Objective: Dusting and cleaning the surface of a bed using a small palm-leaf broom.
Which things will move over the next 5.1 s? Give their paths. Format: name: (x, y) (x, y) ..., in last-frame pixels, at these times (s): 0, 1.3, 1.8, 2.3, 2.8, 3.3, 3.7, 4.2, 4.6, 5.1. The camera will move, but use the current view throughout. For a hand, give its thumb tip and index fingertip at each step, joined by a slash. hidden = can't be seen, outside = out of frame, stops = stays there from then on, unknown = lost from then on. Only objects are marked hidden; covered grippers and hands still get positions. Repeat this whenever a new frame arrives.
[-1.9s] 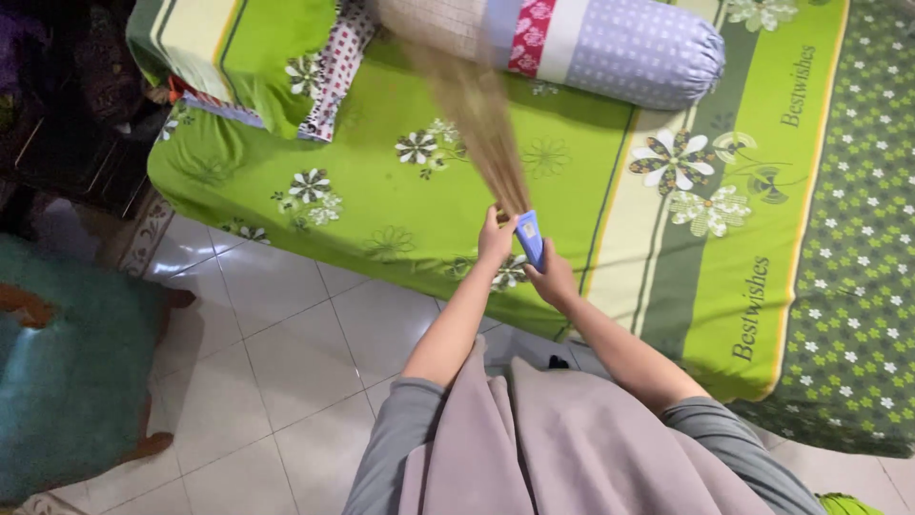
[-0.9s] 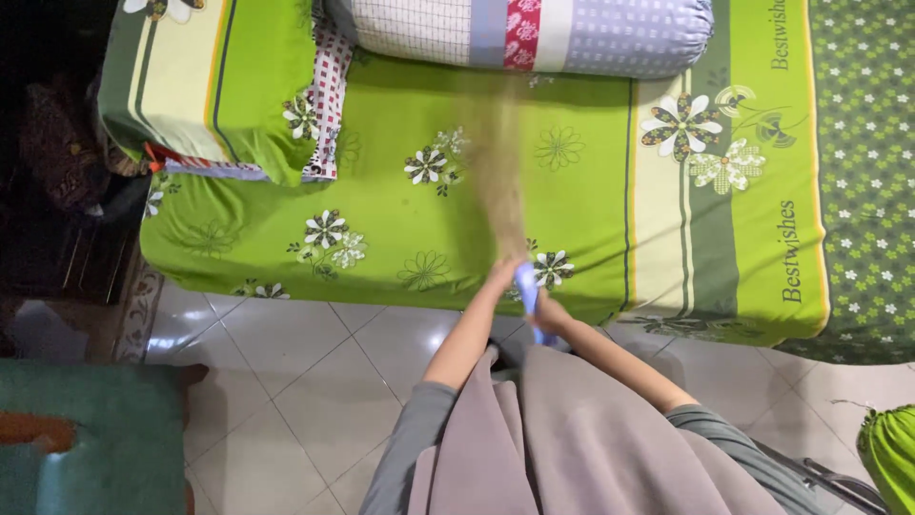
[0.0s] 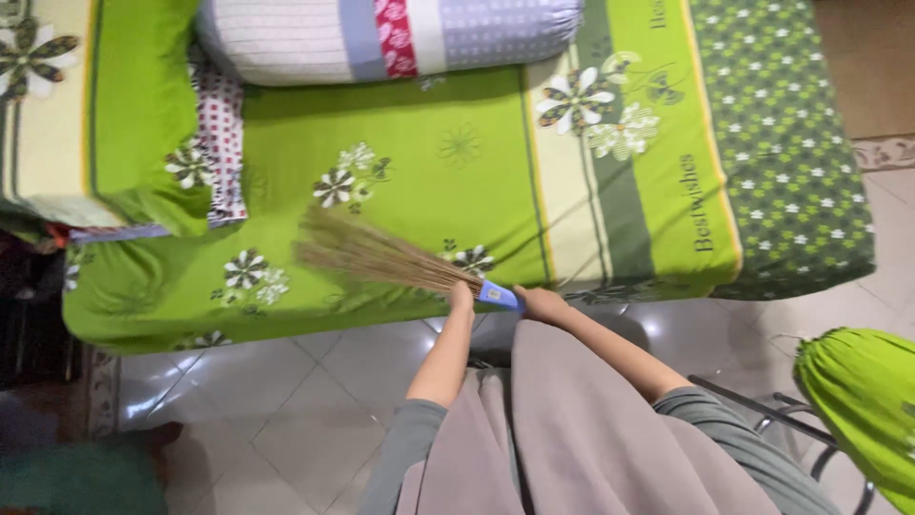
palm-leaf broom with blue handle: (415, 267) (560, 233) (561, 175) (500, 249) (436, 219) (427, 167) (394, 250) (487, 205) (540, 175) (563, 236)
left hand: (459, 260)/(464, 254) (616, 263)/(619, 274) (612, 238)/(590, 231) (566, 261)/(565, 267) (477, 240)/(480, 238) (476, 228)/(472, 220) (453, 250)/(451, 254) (522, 247)/(520, 242) (600, 227)/(586, 215) (622, 264)/(622, 274)
right hand: (521, 317)/(514, 289) (624, 328)/(631, 301) (657, 287)/(660, 263) (606, 306)/(600, 282) (500, 308)/(504, 283) (499, 275)/(507, 250) (495, 276)/(492, 272) (519, 306)/(533, 294) (638, 269)/(641, 253) (655, 318)/(656, 299)

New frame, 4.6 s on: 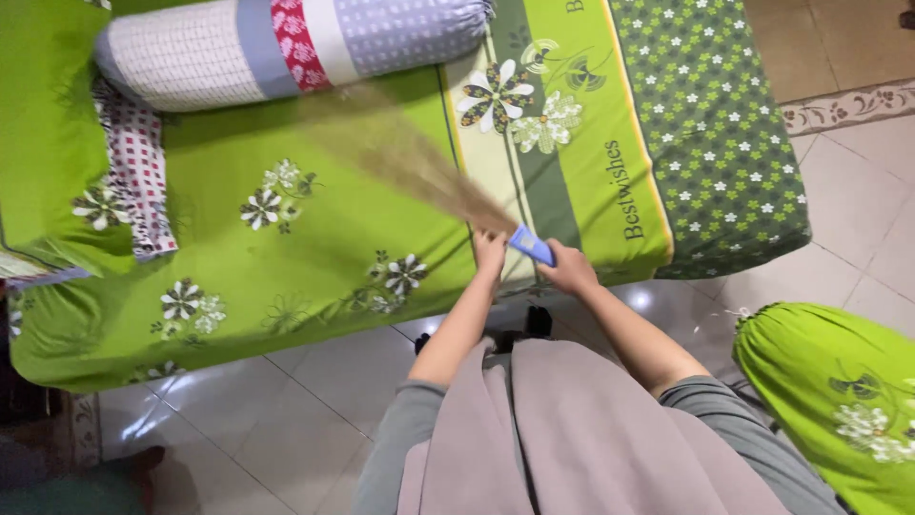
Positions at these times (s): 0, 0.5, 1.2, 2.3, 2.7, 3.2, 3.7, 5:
palm-leaf broom with blue handle: (436, 183) (474, 240) (474, 251) (362, 166) (316, 298) (335, 228) (297, 214) (320, 272)
left hand: (506, 228)/(493, 216) (533, 262)/(537, 270) (533, 259)/(537, 261) (414, 226)/(398, 217) (369, 296)/(382, 298) (362, 267)/(360, 259) (372, 266)/(360, 260) (386, 267)/(383, 266)
right hand: (537, 270)/(542, 252) (568, 312)/(571, 293) (572, 313)/(569, 288) (446, 260)/(450, 234) (425, 328)/(418, 297) (396, 314)/(402, 289) (397, 307)/(401, 280) (433, 294)/(425, 276)

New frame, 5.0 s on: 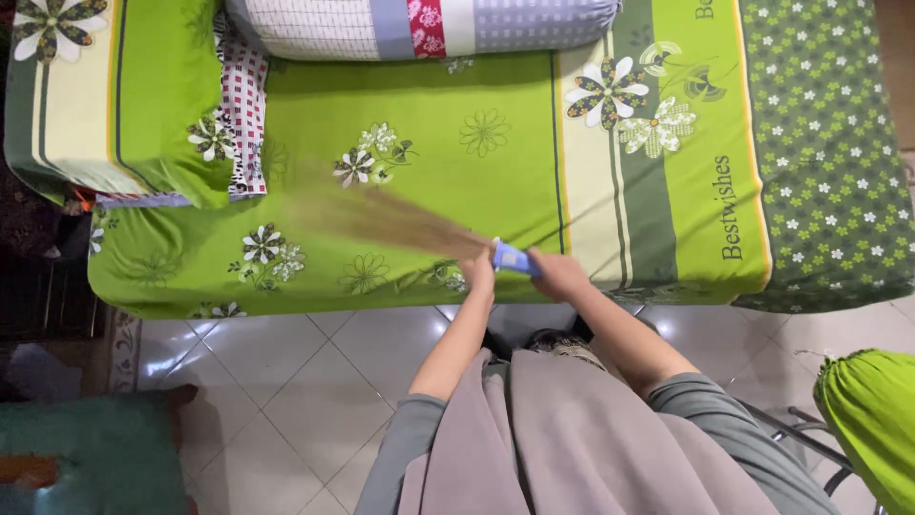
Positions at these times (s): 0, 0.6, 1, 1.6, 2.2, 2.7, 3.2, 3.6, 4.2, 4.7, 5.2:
palm-leaf broom with blue handle: (422, 233) (513, 233) (623, 137) (524, 115) (422, 230) (390, 229) (333, 238) (369, 255) (330, 297) (250, 274) (255, 291)
left hand: (486, 242)/(479, 240) (583, 236)/(580, 233) (659, 207)/(647, 192) (561, 157)/(539, 157) (479, 234)/(470, 236) (426, 243)/(429, 249) (413, 247)/(405, 250) (412, 274)/(420, 276) (369, 307)/(372, 304) (326, 285)/(321, 281) (301, 275)/(309, 281)
right hand: (535, 276)/(530, 257) (631, 280)/(623, 254) (661, 264)/(675, 241) (604, 207)/(607, 180) (530, 265)/(529, 246) (459, 283)/(464, 261) (456, 275)/(451, 249) (443, 313)/(452, 292) (408, 323)/(408, 303) (360, 296)/(361, 275) (335, 284)/(337, 268)

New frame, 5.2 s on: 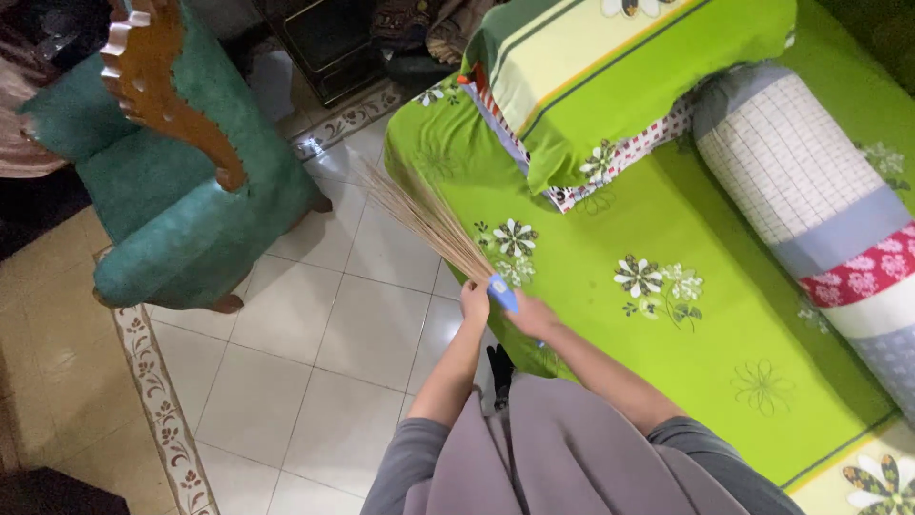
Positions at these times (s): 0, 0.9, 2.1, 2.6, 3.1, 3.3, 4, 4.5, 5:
palm-leaf broom with blue handle: (450, 243) (487, 204) (467, 216) (455, 227) (499, 297) (529, 316) outside (639, 454) outside
left hand: (489, 274)/(485, 277) (507, 244)/(500, 231) (476, 289)/(475, 277) (474, 312)/(467, 292) (503, 359)/(502, 345) (524, 365)/(521, 353) outside outside/(603, 477) outside
right hand: (504, 314)/(515, 301) (505, 286)/(520, 280) (463, 334)/(488, 323) (463, 362)/(487, 356) (466, 410)/(494, 401) (490, 420)/(517, 415) outside outside outside

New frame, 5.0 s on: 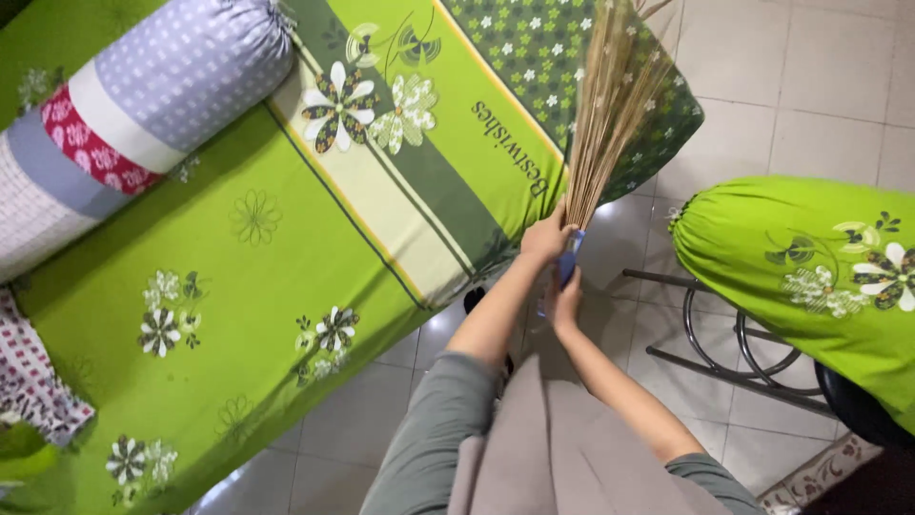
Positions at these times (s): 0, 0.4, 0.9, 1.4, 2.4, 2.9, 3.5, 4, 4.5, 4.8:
palm-leaf broom with blue handle: (592, 160) (467, 170) (699, 84) (514, 133) (563, 80) (516, 51) (371, 349) (404, 410) (335, 346) (375, 383)
left hand: (575, 233)/(562, 204) (510, 229)/(483, 219) (655, 159)/(650, 121) (568, 182)/(542, 178) (605, 132)/(596, 140) (557, 128)/(528, 122) (437, 295)/(438, 293) (429, 361)/(439, 352) (382, 331)/(385, 335) (417, 327)/(421, 327)
right hand: (549, 268)/(558, 269) (520, 271)/(527, 265) (612, 187)/(613, 190) (576, 216)/(583, 221) (616, 163)/(604, 181) (568, 159)/(572, 149) (483, 281)/(478, 260) (473, 353)/(458, 336) (426, 339)/(423, 320) (460, 317)/(440, 306)

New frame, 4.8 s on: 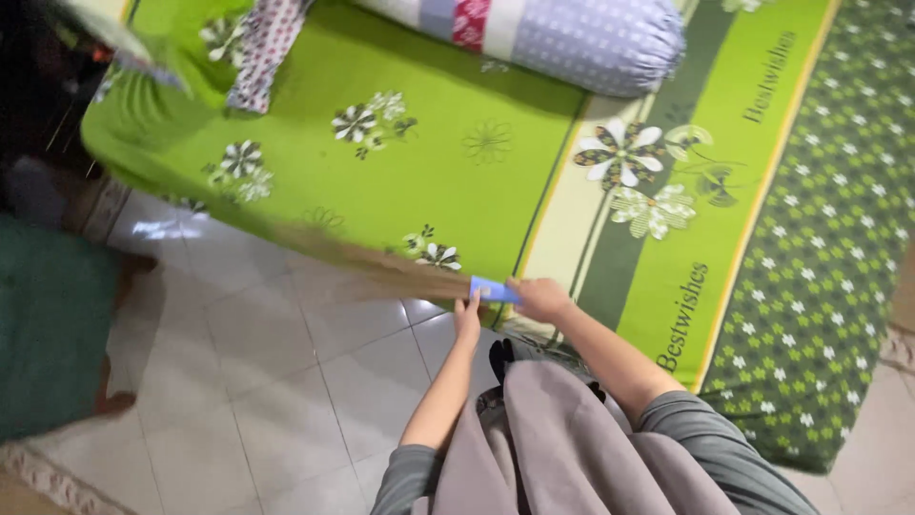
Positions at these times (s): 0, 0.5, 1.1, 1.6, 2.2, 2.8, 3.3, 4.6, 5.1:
palm-leaf broom with blue handle: (415, 279) (506, 258) (701, 208) (867, 260) (659, 241) (761, 395) (609, 205) (467, 282) (483, 190)
left hand: (481, 281)/(479, 284) (558, 303)/(550, 301) (698, 280)/(685, 262) (810, 308)/(806, 290) (663, 322)/(649, 286) (682, 411)/(710, 385) (614, 302)/(597, 263) (537, 315)/(513, 305) (502, 271)/(484, 259)
right hand: (517, 311)/(513, 288) (584, 352)/(586, 332) (676, 315)/(702, 305) (751, 312)/(754, 319) (622, 346)/(640, 348) (659, 400)/(645, 403) (603, 328)/(626, 318) (544, 345)/(550, 328) (496, 304)/(507, 293)

